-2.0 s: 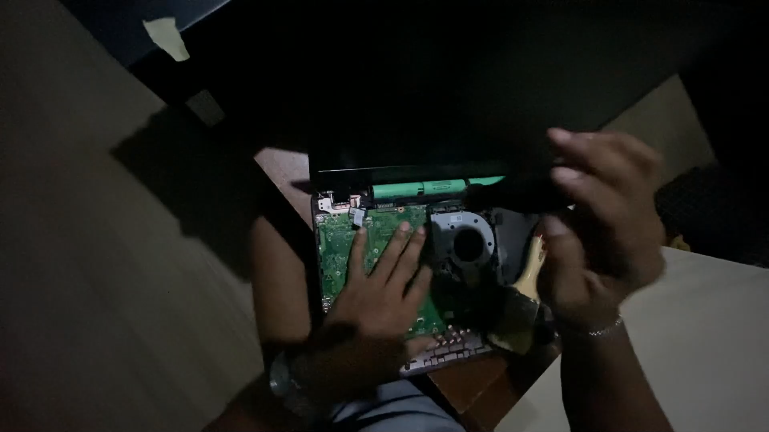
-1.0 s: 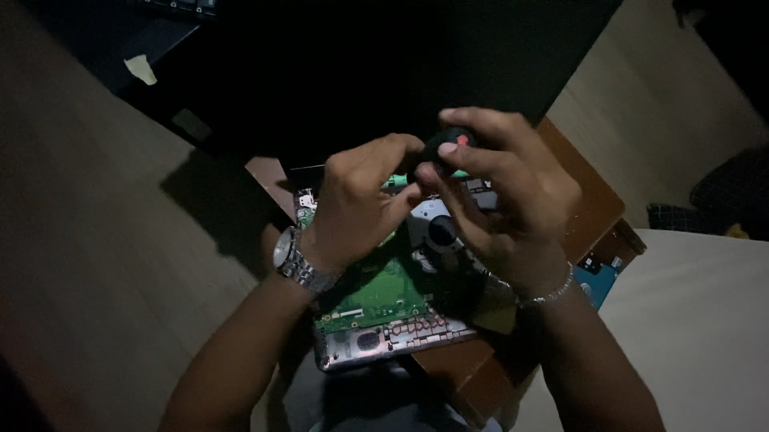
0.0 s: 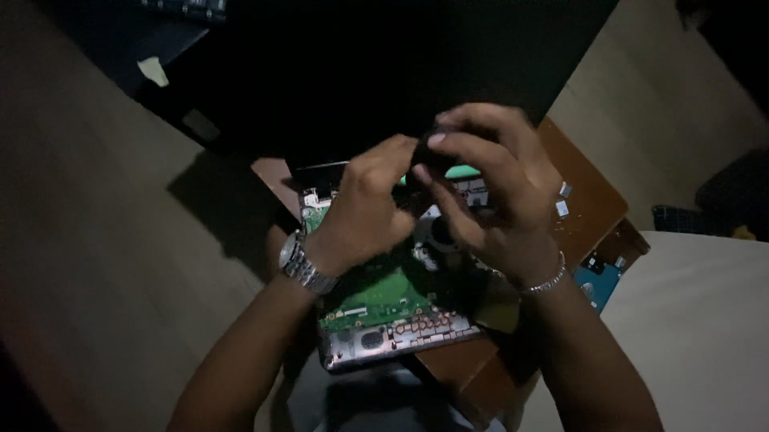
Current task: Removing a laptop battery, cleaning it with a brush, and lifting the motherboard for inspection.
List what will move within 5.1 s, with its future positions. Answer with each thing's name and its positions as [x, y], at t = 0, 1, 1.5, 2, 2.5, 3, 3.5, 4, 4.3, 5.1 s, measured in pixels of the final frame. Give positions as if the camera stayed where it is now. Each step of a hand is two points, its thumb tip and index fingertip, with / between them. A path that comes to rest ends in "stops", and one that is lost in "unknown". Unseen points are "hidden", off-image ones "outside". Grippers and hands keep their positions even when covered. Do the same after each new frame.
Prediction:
screwdriver with black and red handle: [424, 158] [431, 170] [430, 168] [455, 184] [574, 265] [575, 311] [454, 318] [427, 310] [434, 310] [435, 312]
left hand: [416, 193]/[436, 162] [443, 197]/[424, 168] [442, 200]/[424, 165] [411, 211]/[422, 165] [431, 269]/[430, 236] [455, 304]/[458, 286] [377, 309]/[372, 302] [399, 316]/[401, 298] [433, 343]/[443, 319] [482, 388]/[479, 390]
right hand: [419, 170]/[440, 142] [422, 210]/[435, 146] [426, 200]/[435, 146] [461, 213]/[475, 169] [635, 290]/[691, 275] [644, 332]/[676, 312] [488, 355]/[527, 347] [440, 357]/[460, 347] [440, 360]/[463, 351] [478, 394]/[483, 381]

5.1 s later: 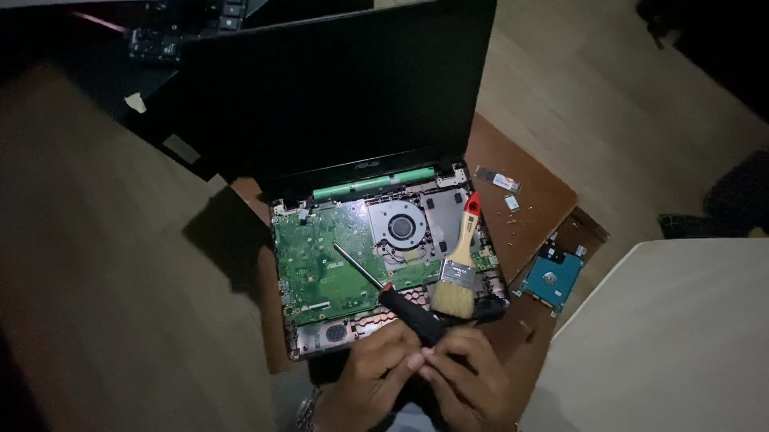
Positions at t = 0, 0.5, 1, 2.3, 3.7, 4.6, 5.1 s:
left hand: [420, 356]/[423, 362] [414, 350]/[434, 347] [392, 327]/[402, 315] [380, 323]/[380, 306] [337, 234]/[327, 212] [328, 238]/[325, 212] [329, 240]/[326, 216]
right hand: [421, 366]/[426, 353] [424, 350]/[431, 351] [533, 237]/[535, 235] [445, 285]/[476, 253] [431, 181]/[440, 173] [429, 180]/[434, 164] [430, 183]/[441, 174]

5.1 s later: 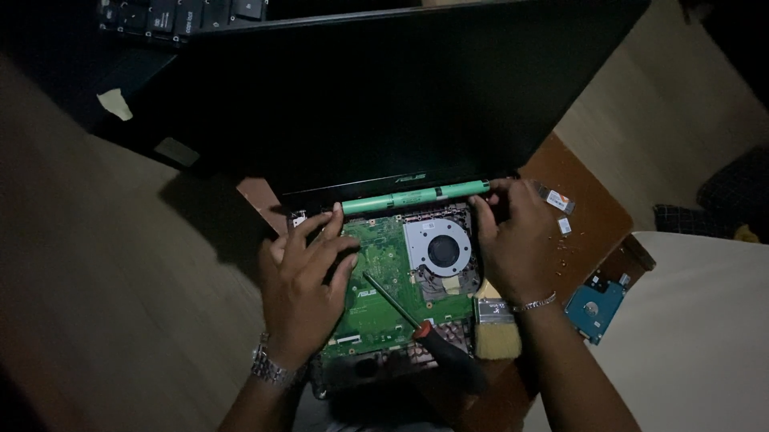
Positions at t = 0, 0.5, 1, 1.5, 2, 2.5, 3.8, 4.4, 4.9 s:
green laptop battery pack: [415, 197] [416, 198] [410, 199] [412, 190] [417, 215] [434, 420] [410, 381] [434, 373] [448, 381]
wooden paintbrush with red tip: [491, 296] [491, 296] [491, 296] [491, 296] [491, 296] [491, 296] [535, 306] outside [480, 406]
left hand: [354, 263]/[354, 238] [352, 257]/[356, 253] [352, 258]/[355, 255] [356, 254]/[363, 254] [352, 279]/[343, 263] outside/[401, 371] [366, 404]/[415, 297] [387, 406]/[439, 294] [390, 402]/[450, 306]
right hand: [474, 200]/[488, 192] [477, 192]/[486, 175] [467, 194]/[471, 178] [468, 195]/[477, 178] [488, 215]/[492, 190] [504, 367]/[487, 341] [504, 329]/[526, 297] [446, 409]/[441, 394] [449, 384]/[438, 363]

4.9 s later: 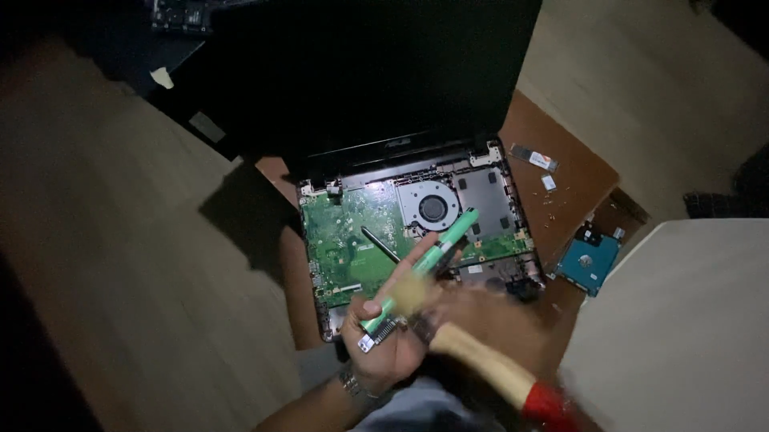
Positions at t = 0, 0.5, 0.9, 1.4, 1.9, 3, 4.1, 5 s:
green laptop battery pack: [419, 274] [422, 282] [445, 298] [447, 302] [449, 286] [450, 277] [427, 270] [431, 269]
wooden paintbrush with red tip: [483, 358] [525, 303] [532, 338] [543, 327] [499, 390] [490, 335] [507, 383] [513, 378]
left hand: [375, 304]/[434, 237] [382, 321]/[435, 242] [409, 354]/[435, 242] [440, 382]/[432, 244] [427, 390]/[423, 247] [426, 347]/[437, 252] [417, 285]/[448, 262] [425, 294]/[425, 257]
right hand: [453, 338]/[442, 320] [496, 304]/[500, 286] [493, 286]/[491, 269] [459, 323]/[457, 311] [477, 378]/[464, 373] [451, 344]/[445, 313] [453, 371]/[442, 360] [468, 328]/[472, 308]

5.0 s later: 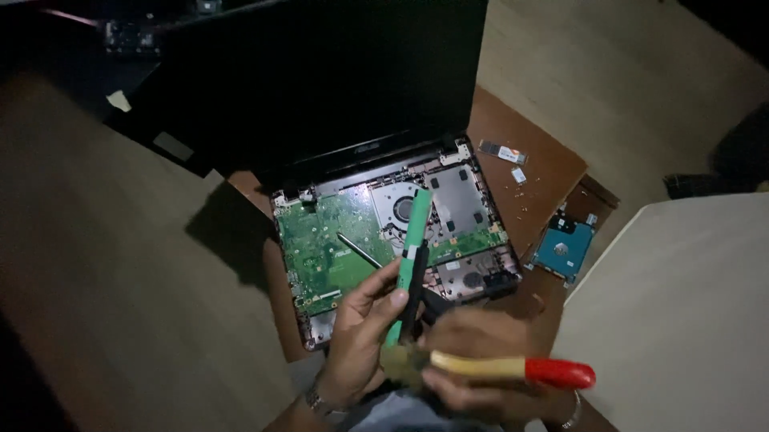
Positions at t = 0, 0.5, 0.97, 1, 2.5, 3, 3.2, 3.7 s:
green laptop battery pack: [410, 269] [409, 280] [414, 277] [416, 288] [411, 315] [419, 305] [411, 321] [412, 291]
wooden paintbrush with red tip: [487, 368] [500, 356] [488, 395] [492, 380] [512, 312] [497, 362] [510, 333] [436, 417]
left hand: [404, 294]/[404, 258] [399, 290]/[405, 259] [406, 296]/[411, 266] [407, 297]/[413, 267] [410, 314]/[429, 280] [406, 314]/[416, 288] [407, 305]/[414, 277] [397, 292]/[407, 265]
right hand: [444, 323]/[446, 303] [440, 338]/[437, 315] [426, 383]/[412, 369] [434, 364]/[422, 347] [467, 305]/[468, 284] [453, 336]/[447, 311] [476, 296]/[475, 277] [425, 381]/[418, 370]

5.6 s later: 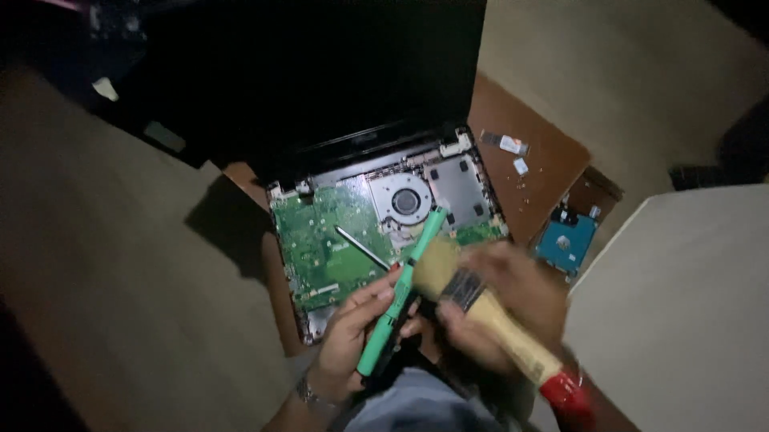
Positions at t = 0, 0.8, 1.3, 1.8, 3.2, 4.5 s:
wooden paintbrush with red tip: [502, 328] [466, 378] [485, 374] [531, 308] [475, 364] [460, 389]
left hand: [392, 289]/[414, 262] [389, 287]/[406, 261] [391, 284]/[407, 261] [399, 292]/[417, 266] [388, 308]/[416, 280] [393, 295]/[418, 304]
right hand: [443, 317]/[457, 268] [420, 367]/[418, 326] [445, 362]/[438, 311] [460, 318]/[472, 262] [427, 358]/[432, 303] [422, 330]/[430, 371]

